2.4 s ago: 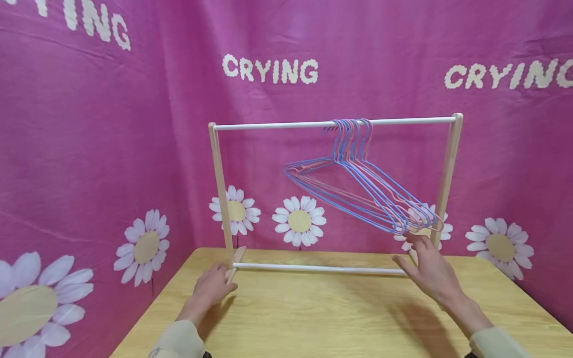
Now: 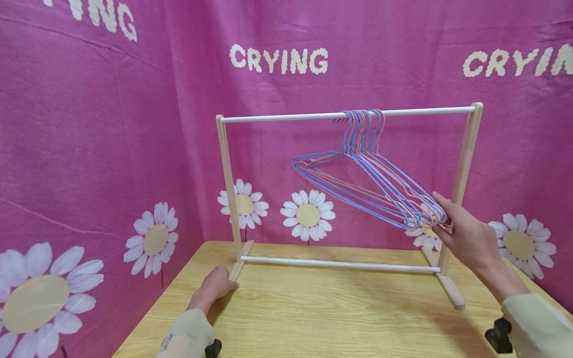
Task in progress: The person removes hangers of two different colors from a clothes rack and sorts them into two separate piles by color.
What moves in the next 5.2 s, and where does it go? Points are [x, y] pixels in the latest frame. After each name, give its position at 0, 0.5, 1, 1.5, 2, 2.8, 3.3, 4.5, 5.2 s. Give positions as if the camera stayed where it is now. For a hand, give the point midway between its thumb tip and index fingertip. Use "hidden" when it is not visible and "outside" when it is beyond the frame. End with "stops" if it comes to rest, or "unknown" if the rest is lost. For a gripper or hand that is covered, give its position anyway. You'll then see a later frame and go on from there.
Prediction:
pink wire hanger: [380, 176] [386, 174] [399, 174] [418, 179] [428, 175] [439, 175] [440, 192] [416, 234] [407, 261]
right hand: [428, 207] [436, 206] [443, 209] [453, 223] [458, 218] [471, 218] [471, 234] [446, 265] [438, 280]

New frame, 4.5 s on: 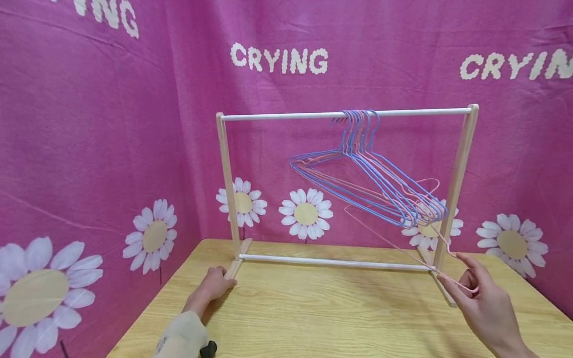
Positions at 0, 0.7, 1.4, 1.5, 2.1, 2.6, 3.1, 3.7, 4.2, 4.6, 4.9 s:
pink wire hanger: [413, 233] [404, 259] [398, 281] [398, 281] [398, 286] stops
right hand: [441, 263] [433, 278] [431, 320] [430, 322] [430, 330] [428, 309] [433, 254] [435, 208] [426, 203] stops

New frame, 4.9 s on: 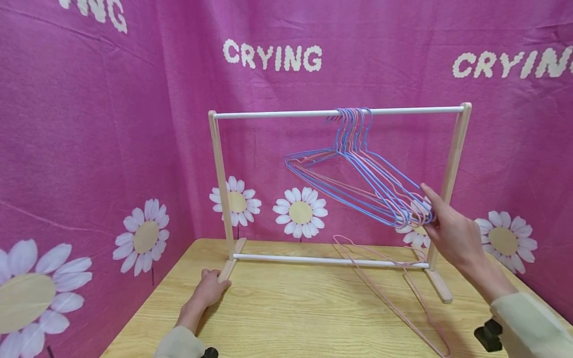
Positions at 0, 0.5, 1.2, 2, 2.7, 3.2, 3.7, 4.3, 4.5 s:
blue wire hanger: [368, 172] [378, 173] [411, 170] [424, 170] [436, 190] [412, 206] [401, 219] [373, 238] [359, 239]
right hand: [421, 200] [431, 201] [447, 207] [458, 206] [472, 230] [448, 244] [433, 250] [409, 261] [398, 264]

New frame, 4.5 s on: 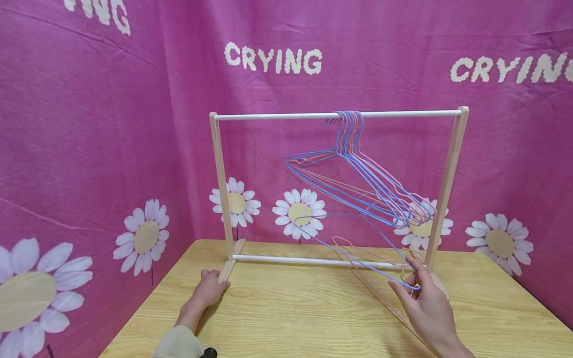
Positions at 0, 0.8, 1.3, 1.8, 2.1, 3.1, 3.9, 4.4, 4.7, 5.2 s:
blue wire hanger: [358, 240] [314, 257] [305, 268] [301, 272] [300, 276] [293, 286] stops
right hand: [396, 265] [348, 273] [340, 280] [339, 286] [335, 294] [331, 323] [341, 289] [371, 252] [387, 239] [421, 217]

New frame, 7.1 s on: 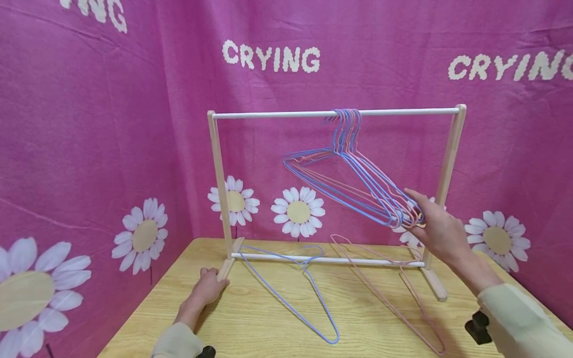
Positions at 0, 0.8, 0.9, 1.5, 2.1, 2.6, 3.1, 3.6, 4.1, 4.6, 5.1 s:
pink wire hanger: [358, 174] [358, 175] [359, 175] [368, 172] [388, 171] [399, 167] [410, 175] [416, 192] [412, 213] [401, 231] [398, 249]
right hand: [403, 207] [403, 207] [405, 206] [412, 203] [424, 207] [432, 207] [440, 216] [446, 233] [448, 250] [437, 263] [432, 274]

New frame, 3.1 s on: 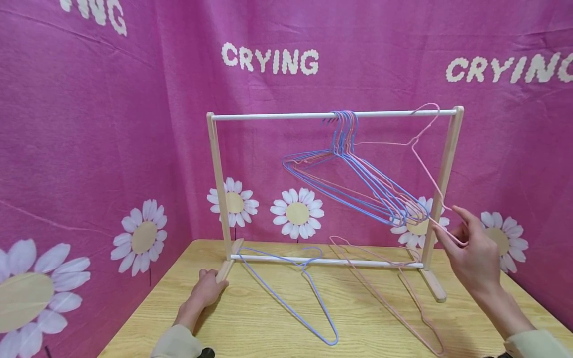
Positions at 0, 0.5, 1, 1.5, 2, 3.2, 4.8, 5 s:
pink wire hanger: [408, 176] [414, 192] [411, 214] [400, 232] [396, 250] [392, 272] stops
right hand: [439, 217] [445, 234] [446, 250] [436, 264] [430, 274] [432, 304] [432, 321] [430, 321]

